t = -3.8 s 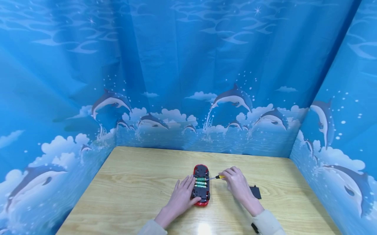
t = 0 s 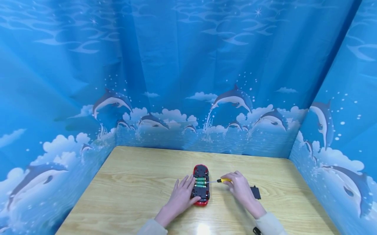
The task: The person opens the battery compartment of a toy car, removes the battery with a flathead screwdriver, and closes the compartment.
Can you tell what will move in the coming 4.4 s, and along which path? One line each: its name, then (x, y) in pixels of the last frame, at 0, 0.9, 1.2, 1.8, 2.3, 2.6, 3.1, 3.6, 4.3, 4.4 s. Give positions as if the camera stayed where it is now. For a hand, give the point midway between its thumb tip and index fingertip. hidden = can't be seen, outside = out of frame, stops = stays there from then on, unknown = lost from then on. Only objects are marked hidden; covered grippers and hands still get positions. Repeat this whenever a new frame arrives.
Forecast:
yellow-handled flathead screwdriver: (222, 180) (221, 178) (221, 178) (220, 180) (217, 180) (216, 179) (213, 179) (211, 180) (215, 180) (216, 180)
right hand: (223, 181) (223, 179) (222, 178) (221, 180) (218, 179) (217, 178) (217, 178) (213, 177) (217, 179) (217, 179)

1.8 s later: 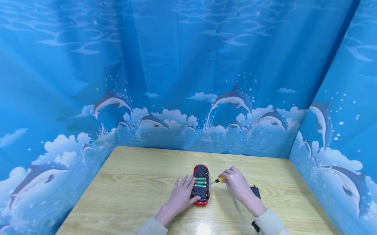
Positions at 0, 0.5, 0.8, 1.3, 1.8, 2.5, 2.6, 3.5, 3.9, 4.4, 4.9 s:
yellow-handled flathead screwdriver: (220, 180) (217, 179) (216, 179) (213, 179) (211, 179) (215, 180) (216, 180) (221, 181) (220, 182) (221, 182) (222, 179)
right hand: (221, 180) (218, 179) (217, 178) (217, 177) (213, 177) (217, 179) (217, 179) (221, 182) stops

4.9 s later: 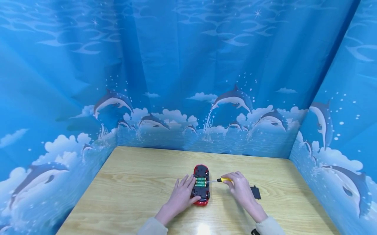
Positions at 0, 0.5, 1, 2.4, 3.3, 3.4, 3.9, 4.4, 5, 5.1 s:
yellow-handled flathead screwdriver: (222, 180) (224, 175) (226, 168) (231, 161) (228, 170) (228, 170) (227, 172) (226, 172) hidden hidden
right hand: (223, 180) (224, 176) (227, 168) (231, 162) (229, 171) (229, 172) (227, 172) (227, 167) (219, 167) (218, 168)

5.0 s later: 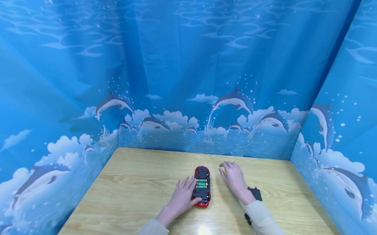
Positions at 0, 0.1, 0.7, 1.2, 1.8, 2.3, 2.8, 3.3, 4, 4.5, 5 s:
green AA battery: (201, 180) (201, 180) (201, 180) (201, 180) (201, 180) (201, 181) (202, 180) (202, 180) (202, 180) (208, 173) (222, 169)
right hand: (220, 169) (218, 169) (211, 172) (205, 177) (205, 180) (206, 180) (205, 180) (205, 179) (201, 180) (209, 174) (223, 171)

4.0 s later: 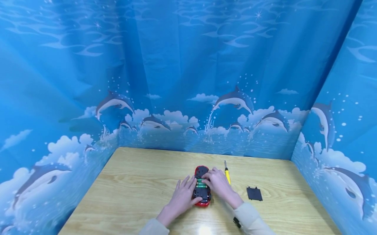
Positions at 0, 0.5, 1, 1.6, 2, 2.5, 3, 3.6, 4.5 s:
green AA battery: (202, 180) (208, 173) (222, 169) (239, 169) (240, 172) (239, 173) stops
right hand: (201, 180) (209, 174) (223, 171) (240, 170) (243, 173) (239, 173) (239, 169) (229, 166) (202, 181)

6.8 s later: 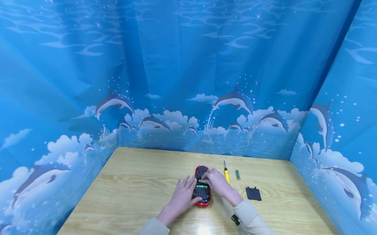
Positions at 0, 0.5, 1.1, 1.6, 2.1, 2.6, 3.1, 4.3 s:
green AA battery: (203, 181) (210, 174) (224, 166) (241, 166) (244, 172) (245, 174) stops
right hand: (203, 181) (208, 174) (222, 165) (239, 164) (244, 171) (245, 173) (245, 170) (215, 169)

